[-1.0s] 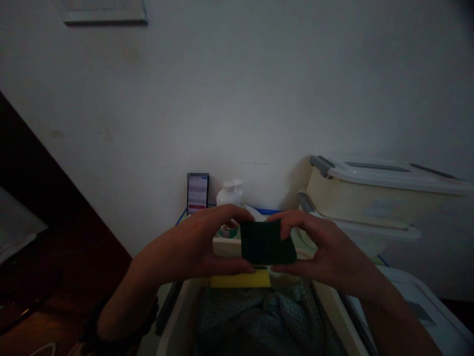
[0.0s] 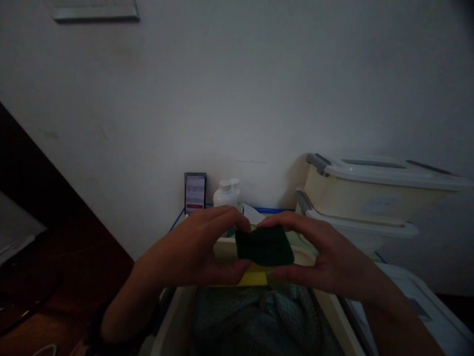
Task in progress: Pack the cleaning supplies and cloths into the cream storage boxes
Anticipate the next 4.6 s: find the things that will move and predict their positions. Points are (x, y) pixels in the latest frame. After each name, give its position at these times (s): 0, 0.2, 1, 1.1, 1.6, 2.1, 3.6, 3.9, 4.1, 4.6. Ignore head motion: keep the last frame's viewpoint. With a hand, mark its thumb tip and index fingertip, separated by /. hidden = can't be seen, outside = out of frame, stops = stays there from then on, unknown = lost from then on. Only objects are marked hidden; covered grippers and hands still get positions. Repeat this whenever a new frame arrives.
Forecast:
yellow and green sponge: (264, 247) (263, 248) (264, 244) (263, 244) (263, 248) (263, 250) (277, 279) (281, 284) (280, 281) (296, 281)
left hand: (241, 260)/(249, 235) (244, 259)/(250, 240) (248, 260)/(255, 249) (247, 258)/(255, 248) (240, 249)/(254, 250) (246, 254)/(248, 251) (238, 277)/(232, 283) (205, 252)/(211, 246) (204, 253)/(213, 244) (196, 251)/(193, 258)
right hand: (271, 272)/(262, 226) (271, 270)/(262, 229) (272, 261)/(266, 229) (271, 262)/(267, 234) (274, 259)/(273, 246) (271, 265)/(272, 249) (288, 293)/(275, 276) (293, 279)/(278, 279) (281, 280)/(279, 280) (285, 269)/(286, 274)

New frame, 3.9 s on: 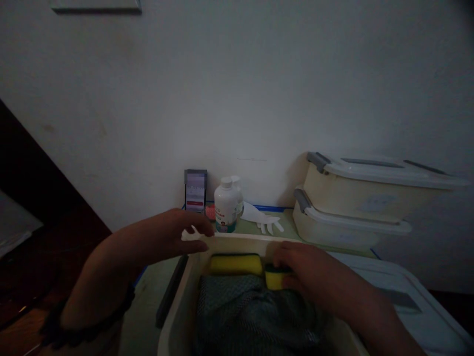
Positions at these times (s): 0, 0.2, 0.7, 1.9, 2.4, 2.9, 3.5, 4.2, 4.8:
yellow and green sponge: (281, 278) (281, 274) (297, 275) (297, 275) (297, 275) (297, 275) (297, 275) hidden hidden
white lid with grey handle: (396, 300) (396, 300) (396, 300) (396, 300) (383, 296) (385, 300) (407, 292) (302, 263) (272, 269)
left hand: (207, 247)/(212, 241) (206, 248)/(215, 240) (199, 246)/(196, 253) unknown
right hand: (292, 274)/(278, 274) (281, 274)/(278, 274) (285, 264)/(285, 269) (324, 237)/(320, 244) (386, 300)/(360, 284) (383, 306)/(364, 291) (406, 277)/(395, 269) (293, 262)/(276, 246) (298, 244)/(286, 226)

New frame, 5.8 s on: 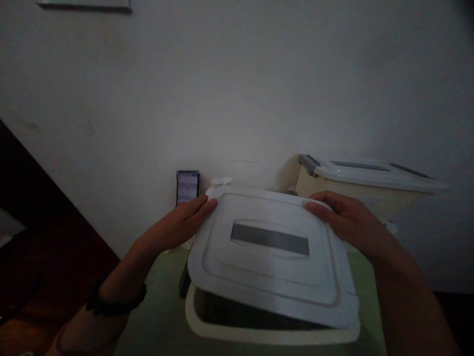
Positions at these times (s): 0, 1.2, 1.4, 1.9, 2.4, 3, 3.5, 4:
white lid with grey handle: (270, 246) (264, 222) (265, 224) (267, 246) (264, 271) stops
left hand: (218, 202)/(216, 215) (210, 222)/(198, 163) (210, 226)/(204, 168) (213, 223)/(214, 191) (232, 234)/(228, 227) (241, 226)/(233, 232) (210, 239)/(217, 238) (209, 246)/(220, 233)
right hand: (306, 205)/(305, 211) (317, 194)/(320, 185) (320, 192)/(324, 187) (307, 196)/(304, 198) (276, 226)/(278, 238) (274, 221)/(277, 237) (296, 238)/(297, 247) (296, 241)/(300, 251)

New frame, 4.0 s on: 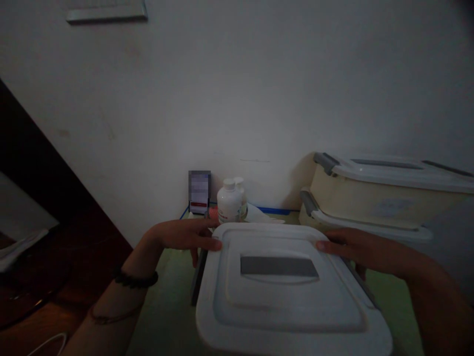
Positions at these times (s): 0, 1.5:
left hand: (223, 246)/(232, 233) (230, 240)/(230, 221)
right hand: (314, 244)/(317, 255) (311, 242)/(308, 240)

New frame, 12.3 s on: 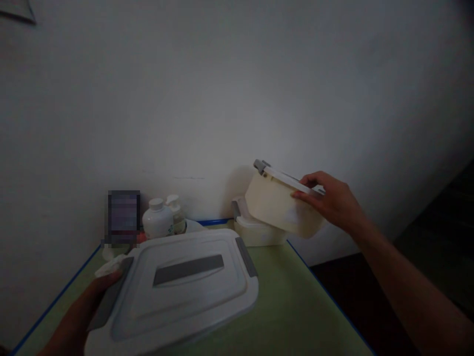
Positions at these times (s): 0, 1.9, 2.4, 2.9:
white lid with grey handle: (187, 277) (174, 262) (229, 199) (280, 171)
cream storage box with grey-green cloth: (189, 331) (167, 331) (227, 250) (277, 209)
cream storage box with latched lid: (289, 201) (306, 280) stops
left hand: (130, 275)/(126, 276) (76, 285)/(77, 290) (141, 210)/(153, 215) unknown
right hand: (292, 193)/(300, 188) (230, 227)/(224, 218) (285, 184)/(273, 178) (324, 168)/(316, 164)

